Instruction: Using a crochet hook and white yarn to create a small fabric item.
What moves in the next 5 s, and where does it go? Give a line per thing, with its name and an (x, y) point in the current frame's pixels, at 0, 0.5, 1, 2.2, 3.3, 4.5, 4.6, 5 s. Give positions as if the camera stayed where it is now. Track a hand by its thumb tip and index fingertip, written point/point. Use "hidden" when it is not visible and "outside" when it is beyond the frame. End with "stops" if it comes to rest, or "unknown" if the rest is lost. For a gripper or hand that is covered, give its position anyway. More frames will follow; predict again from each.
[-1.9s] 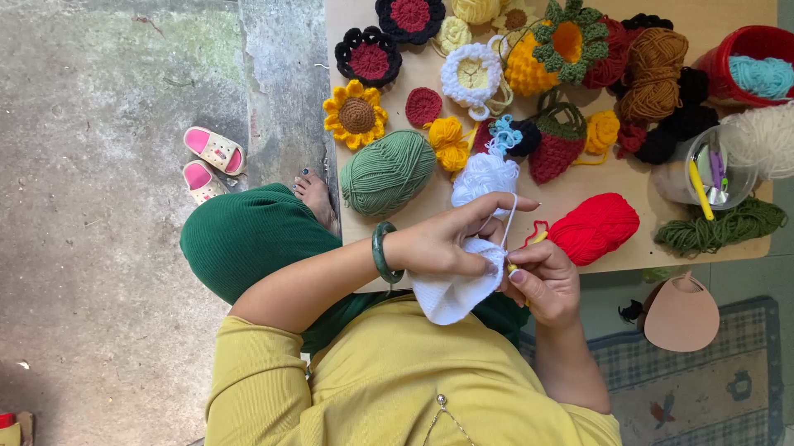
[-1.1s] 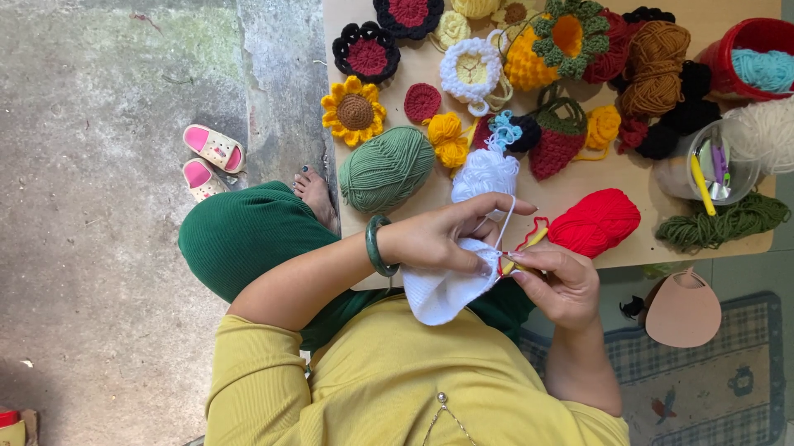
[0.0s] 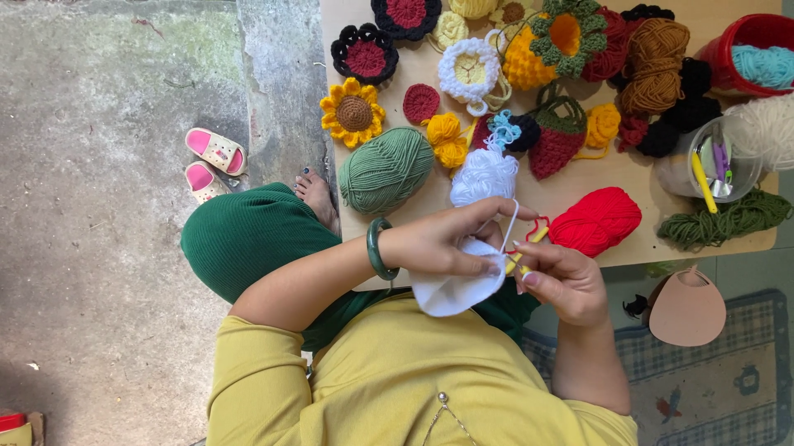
white crocheted fabric piece: (455, 282) (452, 266) (458, 270) (471, 273) (470, 270) (443, 276) (441, 276) (464, 264)
yellow-handled crochet hook: (524, 270) (523, 257) (524, 252) (529, 270) (526, 260) (533, 262) (534, 265) (522, 255)
left hand: (495, 269)/(535, 212) (489, 248)/(513, 203) (494, 244)/(523, 188) (511, 244)/(549, 187) (506, 237)/(536, 192) (484, 260)/(523, 218) (483, 259)/(520, 222) (494, 243)/(518, 191)
right hand: (527, 277)/(517, 247) (528, 258)/(510, 230) (527, 252)/(512, 222) (528, 257)/(508, 223) (525, 250)/(527, 225) (528, 265)/(522, 255) (529, 270)/(524, 259) (522, 258)/(514, 226)

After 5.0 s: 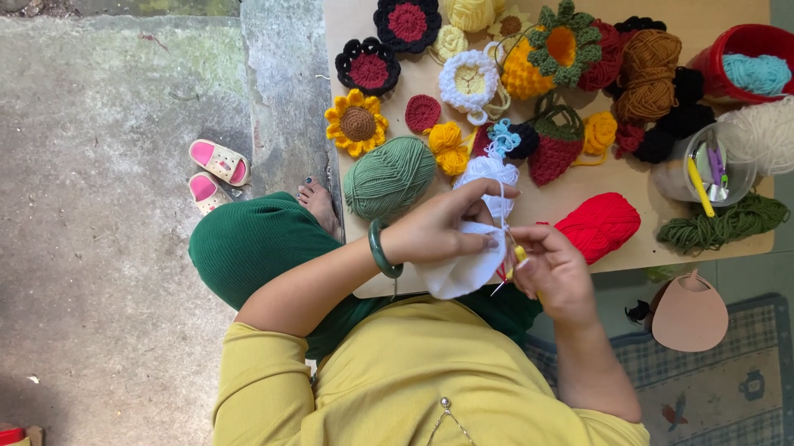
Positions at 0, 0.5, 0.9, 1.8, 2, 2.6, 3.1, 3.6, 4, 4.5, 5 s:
white crocheted fabric piece: (464, 266) (482, 265) (484, 270) (483, 268) (476, 270) (486, 258) (489, 248) (506, 232) (485, 252) (482, 251) (466, 272)
left hand: (493, 244)/(516, 194) (486, 230)/(509, 182) (494, 224)/(514, 182) (499, 237)/(520, 195) (498, 239)/(518, 202) (497, 238)/(515, 202) (498, 235)/(515, 199) (501, 228)/(516, 203) (498, 234)/(500, 176) (485, 233)/(510, 186) (491, 252)/(520, 194)
right hand: (521, 259)/(512, 228) (508, 252)/(516, 218) (518, 258)/(523, 223) (534, 263)/(519, 243) (535, 266)/(515, 255) (542, 267)/(515, 246) (533, 259)/(511, 237) (526, 248)/(515, 223) (516, 246)/(518, 226) (529, 263)/(505, 240) (528, 271)/(508, 243)

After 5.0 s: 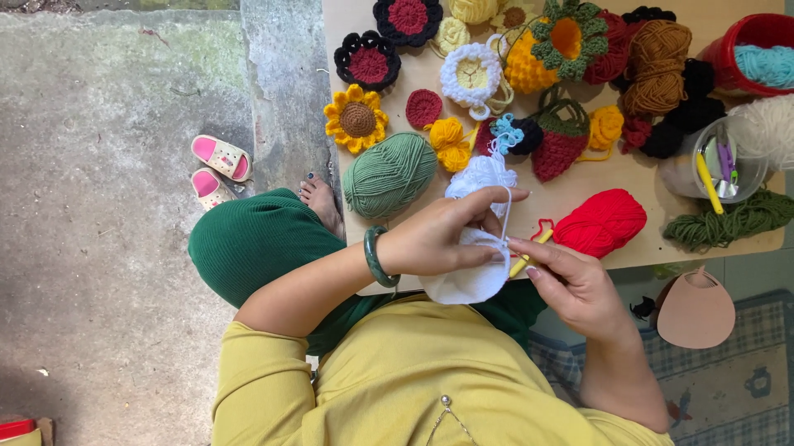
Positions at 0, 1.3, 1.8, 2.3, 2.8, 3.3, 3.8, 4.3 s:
white crocheted fabric piece: (469, 273) (471, 261) (457, 274) (451, 272) (458, 275) (451, 279) (447, 283) (460, 278)
left hand: (495, 253)/(525, 194) (502, 239)/(524, 197) (493, 260)/(522, 220) (490, 258)/(520, 228) (499, 262)/(529, 224) (490, 258)/(521, 227) (485, 261)/(520, 237) (494, 265)/(522, 242)
right hand: (532, 271)/(512, 243) (513, 249)/(514, 233) (521, 257)/(519, 247) (531, 269)/(527, 261) (525, 268)/(522, 254) (527, 265)/(524, 257) (527, 273)/(524, 267) (535, 272)/(526, 258)

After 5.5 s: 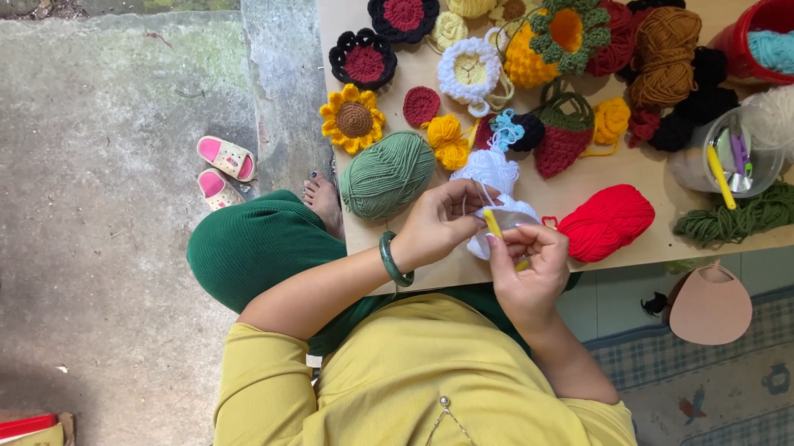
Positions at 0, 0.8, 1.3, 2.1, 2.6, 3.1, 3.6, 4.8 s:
white crocheted fabric piece: (506, 227) (525, 174) (513, 188) (503, 211) (504, 204) (502, 208) (501, 209) (515, 208)
yellow-handled crochet hook: (495, 228) (491, 186) (483, 202) (480, 220) (489, 209) (475, 220) (488, 206) (505, 216)
small orange stitch marker: hidden (470, 231) (456, 274) (521, 201) (515, 195) (525, 189) (516, 192) (521, 206)
left hand: (489, 218)/(496, 196) (465, 145)/(467, 144) (479, 165)/(483, 158) (490, 190)/(495, 181) (497, 201)/(508, 189) (486, 184)/(499, 169) (489, 189)/(501, 178) (504, 213)/(514, 208)
right hand: (491, 237)/(524, 229) (462, 271)/(480, 234) (462, 285)/(461, 278) (521, 208)/(520, 202) (519, 198)/(514, 198) (522, 194)/(518, 194) (516, 195)/(513, 198) (525, 219)/(522, 216)

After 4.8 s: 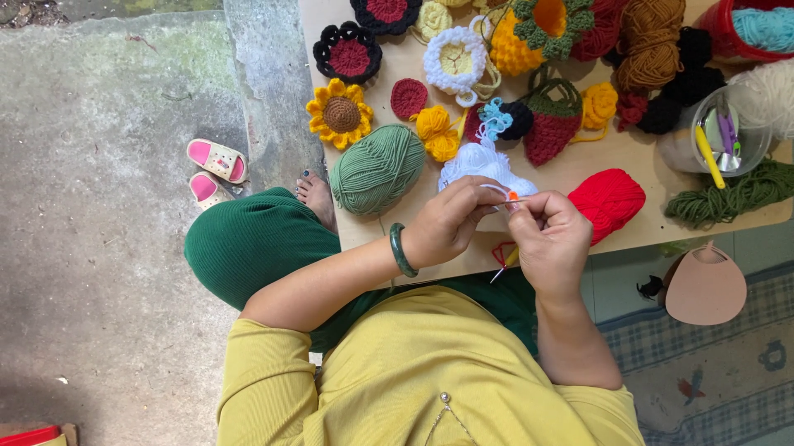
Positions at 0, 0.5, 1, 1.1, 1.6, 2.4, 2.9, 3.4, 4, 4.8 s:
white crocheted fabric piece: (506, 198) (507, 205) (508, 203) (507, 203) (508, 203) (510, 201) (503, 198) (501, 201) (501, 202) (499, 181)
yellow-handled crochet hook: (496, 207) (505, 214) (504, 212) (502, 212) (505, 216) (507, 214) (507, 211) (505, 215) (506, 219) (491, 192)
small orange stitch marker: (512, 196) (515, 202) (519, 202) (518, 204) (519, 204) (521, 199) (519, 199) (514, 205) (511, 206) (504, 165)
left hand: (495, 204)/(504, 198) (493, 213)/(507, 212) (494, 215)/(508, 212) (493, 214)/(507, 211) (496, 220)/(509, 216) (497, 224)/(508, 217) (495, 225)/(506, 219) (499, 238)/(506, 229) (503, 236)/(508, 238) (482, 182)/(475, 162)
right hand: (516, 208)/(513, 206) (518, 212)/(517, 211) (523, 215)/(524, 212) (521, 215)/(522, 212) (521, 215)/(523, 214) (521, 207)/(510, 218) (527, 199)/(522, 193) (523, 205)/(522, 207) (522, 207)/(520, 208) (464, 211)/(504, 192)

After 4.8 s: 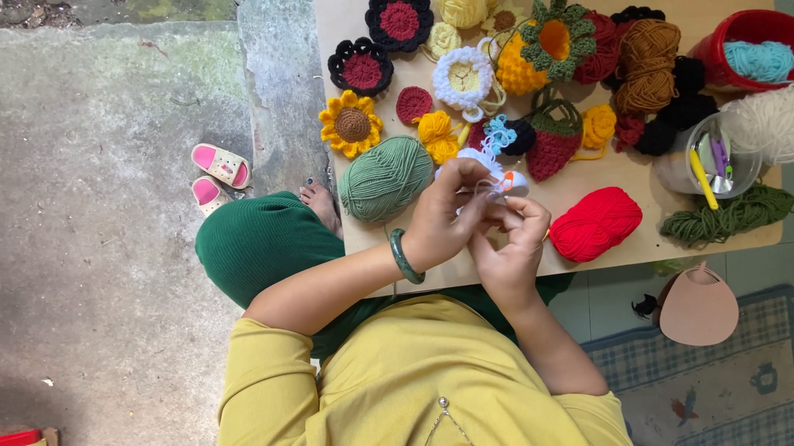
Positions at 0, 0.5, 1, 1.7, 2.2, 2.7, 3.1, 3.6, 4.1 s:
white crocheted fabric piece: (502, 192) (505, 205) (513, 223) (500, 253) (477, 255) (474, 259) (477, 262) (474, 266) (477, 250)
yellow-handled crochet hook: (494, 202) (537, 213) (571, 214) (542, 221) (521, 229) (520, 237) (531, 245) (537, 255) (542, 248)
small orange stitch marker: (507, 177) (525, 192) (561, 188) (525, 205) (505, 219) (502, 223) (503, 229) (504, 237) (504, 215)
left hand: (485, 192)/(480, 173) (498, 183)/(512, 162) (484, 200)/(496, 209) (499, 214)/(515, 177) (491, 225)/(498, 167) (493, 232)/(504, 174) (495, 237)/(511, 190) (489, 241)/(511, 201) (488, 235)/(508, 192)
right hand: (467, 220)/(506, 203) (508, 207)/(539, 167) (553, 205)/(554, 214) (518, 228)/(521, 235) (519, 236)/(518, 207) (518, 238)/(504, 212) (522, 248)/(505, 228) (551, 254)/(510, 241) (536, 260)/(509, 233)

